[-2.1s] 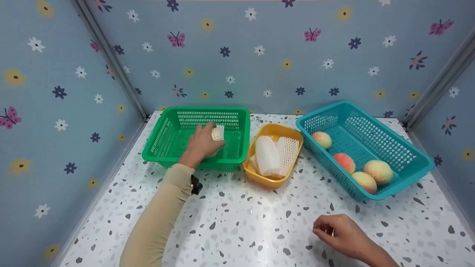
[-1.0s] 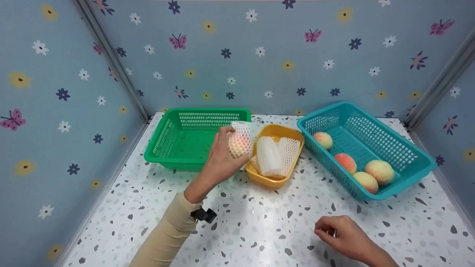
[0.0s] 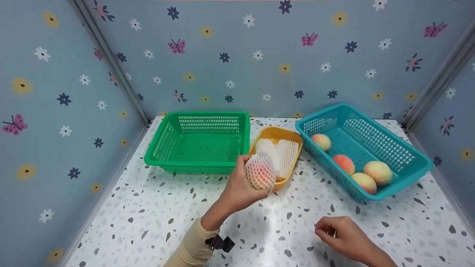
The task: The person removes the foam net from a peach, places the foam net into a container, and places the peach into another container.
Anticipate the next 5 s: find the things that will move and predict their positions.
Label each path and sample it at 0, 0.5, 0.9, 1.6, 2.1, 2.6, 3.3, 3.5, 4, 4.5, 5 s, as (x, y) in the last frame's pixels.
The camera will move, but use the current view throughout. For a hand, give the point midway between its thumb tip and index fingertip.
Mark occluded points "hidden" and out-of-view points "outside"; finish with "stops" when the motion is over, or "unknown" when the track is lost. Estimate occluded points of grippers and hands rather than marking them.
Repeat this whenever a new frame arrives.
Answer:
red and yellow peach: (260, 175) (267, 184) (272, 190) (278, 198) (280, 200) (280, 203) stops
white foam net sleeve: (260, 172) (267, 180) (272, 188) (278, 195) (280, 196) (281, 200) (281, 201) (281, 200) (279, 202) stops
left hand: (257, 169) (264, 177) (268, 184) (275, 191) (277, 194) (278, 197) (279, 198) (280, 199) (278, 198) (269, 191) (252, 182)
right hand: (309, 229) (308, 225) (306, 224) (307, 226) (308, 226) (310, 227) (310, 226) (310, 226) (309, 225) (307, 216) (297, 201)

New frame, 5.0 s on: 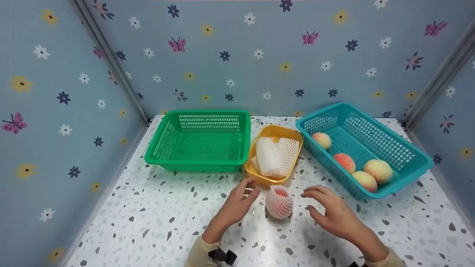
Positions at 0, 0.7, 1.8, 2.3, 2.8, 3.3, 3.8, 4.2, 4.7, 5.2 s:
white foam net sleeve: (279, 202) (279, 202) (278, 203) (280, 200) (289, 185) (297, 168) (290, 138) (284, 126) (280, 124) (276, 137)
left hand: (253, 181) (250, 185) (251, 188) (251, 189) (251, 190) (251, 190) (251, 191) (251, 192) (252, 193) (253, 195)
right hand: (298, 199) (276, 190) (275, 191) (282, 183) (292, 171) (304, 154) (297, 126) (287, 115) (280, 117) (273, 134)

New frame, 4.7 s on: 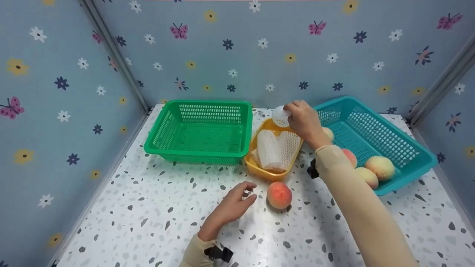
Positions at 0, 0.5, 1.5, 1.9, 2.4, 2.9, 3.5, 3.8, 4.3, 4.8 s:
white foam net sleeve: (282, 116) (278, 130) (278, 136) (279, 136) (279, 134) (280, 132) (285, 135) stops
right hand: (282, 110) (274, 127) (268, 146) (268, 147) (268, 146) (272, 143) (282, 152) (287, 165) (289, 183) (269, 194)

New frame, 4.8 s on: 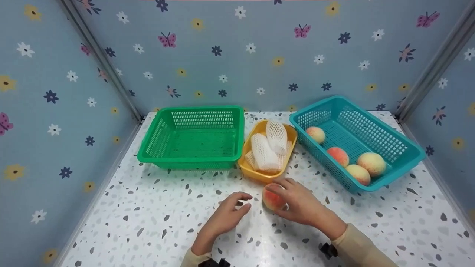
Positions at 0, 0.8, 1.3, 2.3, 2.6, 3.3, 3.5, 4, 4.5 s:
red and yellow peach: (274, 197) (277, 195) (306, 174) (355, 141) (354, 142) (353, 145) (352, 148) stops
right hand: (264, 196) (267, 195) (296, 174) (344, 137) (344, 137) (343, 140) (341, 143) (339, 144) (345, 142)

